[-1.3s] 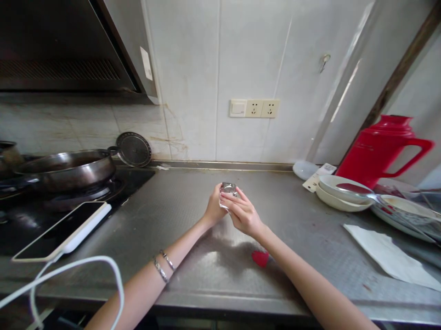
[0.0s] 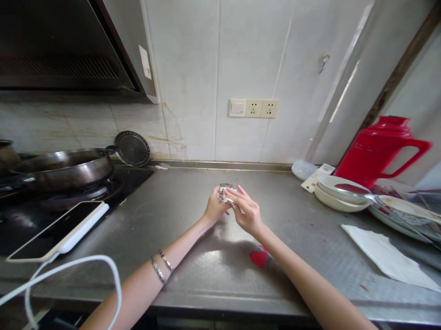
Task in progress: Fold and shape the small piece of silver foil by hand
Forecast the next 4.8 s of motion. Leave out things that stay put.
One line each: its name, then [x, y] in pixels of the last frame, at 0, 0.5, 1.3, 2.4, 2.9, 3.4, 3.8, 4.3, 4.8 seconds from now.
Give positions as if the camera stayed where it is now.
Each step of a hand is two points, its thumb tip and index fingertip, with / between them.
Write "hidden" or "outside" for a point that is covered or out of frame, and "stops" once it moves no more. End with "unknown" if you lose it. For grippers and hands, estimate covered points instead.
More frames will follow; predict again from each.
small shiny silvery glass-like piece: [225, 193] [227, 195] [228, 195] [225, 198] [227, 202] [225, 200] [225, 201] [227, 205] [226, 205]
small folded white wipe: [227, 198] [235, 186] [234, 184] [235, 186] [231, 192] [230, 192] [229, 195] [228, 196] [226, 198]
left hand: [237, 201]/[228, 190] [239, 202]/[231, 193] [232, 210]/[233, 192] [237, 211]/[227, 194] [239, 215]/[231, 197] [237, 211]/[229, 195] [237, 211]/[229, 196] [238, 218]/[229, 196] [237, 217]/[227, 194]
right hand: [234, 203]/[224, 196] [239, 189]/[232, 188] [228, 206]/[228, 187] [238, 190]/[233, 192] [237, 199]/[229, 194] [237, 199]/[229, 193] [236, 200]/[226, 193] [235, 202]/[225, 198] [234, 204]/[224, 199]

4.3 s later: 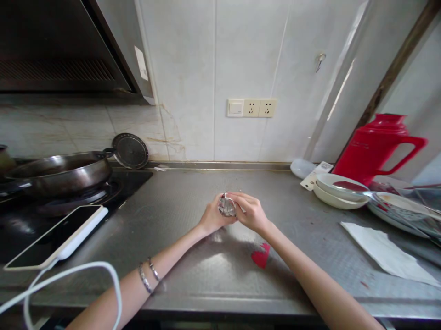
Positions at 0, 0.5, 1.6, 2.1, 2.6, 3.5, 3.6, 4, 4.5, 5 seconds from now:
small shiny silvery glass-like piece: [227, 206] [226, 206] [225, 201] [225, 202] [225, 200] [224, 198] [224, 199] [223, 199] [221, 194] [224, 196]
small folded white wipe: [227, 197] [226, 199] [220, 204] [222, 202] [222, 202] [229, 196] [231, 196] [229, 196] [230, 188] [233, 185]
left hand: [238, 219]/[228, 197] [237, 218]/[227, 195] [236, 216]/[224, 192] [236, 215]/[225, 193] [234, 213]/[225, 194] [236, 210]/[227, 194] [237, 210]/[227, 194] [236, 211]/[227, 195] [232, 202]/[226, 194] [233, 209]/[227, 190]
right hand: [235, 203]/[225, 199] [234, 205]/[224, 201] [232, 210]/[219, 205] [234, 209]/[220, 204] [232, 211]/[218, 206] [238, 204]/[227, 199] [239, 204]/[229, 197] [237, 205]/[226, 199] [232, 202]/[226, 186] [228, 206]/[227, 186]

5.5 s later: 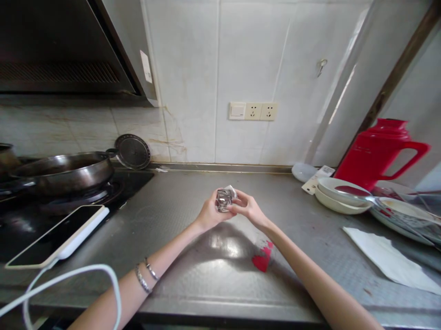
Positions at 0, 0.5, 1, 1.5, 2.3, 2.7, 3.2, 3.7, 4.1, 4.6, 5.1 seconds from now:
small shiny silvery glass-like piece: [223, 200] [225, 202] [227, 206] [226, 203] [229, 208] [230, 211] [230, 209] [227, 204] [227, 203] [224, 201] [223, 199]
small folded white wipe: [230, 190] [236, 190] [233, 195] [234, 193] [230, 197] [227, 199] [230, 198] [231, 195] [230, 197] stops
left hand: [236, 215]/[226, 190] [238, 216]/[227, 192] [240, 219]/[232, 198] [239, 216]/[230, 195] [239, 223]/[233, 198] [238, 224]/[234, 199] [242, 223]/[235, 200] [240, 216]/[233, 199] [239, 214]/[231, 200] [237, 210]/[229, 196] [235, 209]/[228, 196]
right hand: [230, 204]/[225, 191] [237, 195]/[232, 193] [239, 201]/[230, 196] [238, 199]/[231, 195] [239, 204]/[228, 198] [235, 206]/[224, 200] stops

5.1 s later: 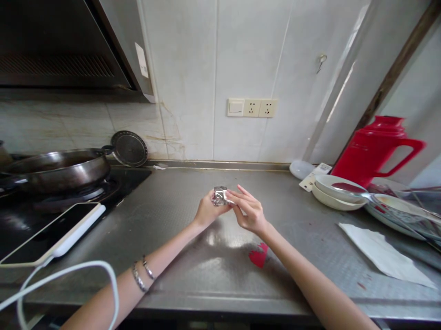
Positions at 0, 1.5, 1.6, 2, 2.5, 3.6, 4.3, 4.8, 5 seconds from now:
small shiny silvery glass-like piece: [220, 196] [224, 197] [223, 199] [223, 200] [223, 200] [225, 202] [224, 201] [226, 205] [228, 208]
small folded white wipe: [226, 196] [229, 188] [227, 188] [226, 188] [228, 191] [231, 190] [231, 190] [227, 195] [228, 196]
left hand: [232, 205]/[225, 193] [236, 219]/[229, 187] unknown
right hand: [234, 205]/[224, 198] [221, 208]/[224, 186] [220, 209]/[222, 187] [231, 196]/[224, 189] [236, 198]/[227, 193] [237, 195]/[230, 194] [236, 196]/[229, 194] [234, 200]/[226, 197] [233, 197]/[227, 200]

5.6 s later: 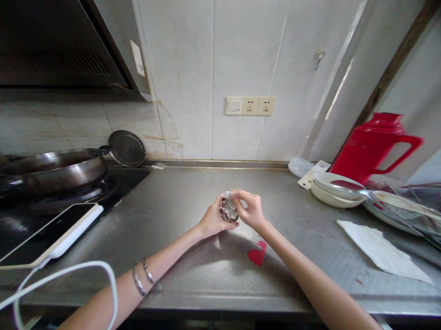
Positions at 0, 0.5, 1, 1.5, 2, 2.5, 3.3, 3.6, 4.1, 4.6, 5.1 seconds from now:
small shiny silvery glass-like piece: [229, 209] [229, 209] [229, 209] [227, 206] [225, 202] [224, 201] [221, 196] stops
left hand: [239, 225]/[232, 201] [239, 225]/[233, 200] [239, 225]/[232, 198] [239, 221]/[231, 197] [238, 218]/[230, 195] [237, 216]/[229, 195] [234, 207]/[228, 196] stops
right hand: [233, 196]/[228, 200] [233, 198]/[227, 200] [235, 195]/[230, 197] [236, 197]/[226, 197] [235, 199]/[225, 196] [234, 200]/[225, 197] [233, 199]/[224, 196] [236, 196]/[227, 193] [236, 195]/[228, 191] [234, 199]/[225, 194] [234, 198]/[225, 194]

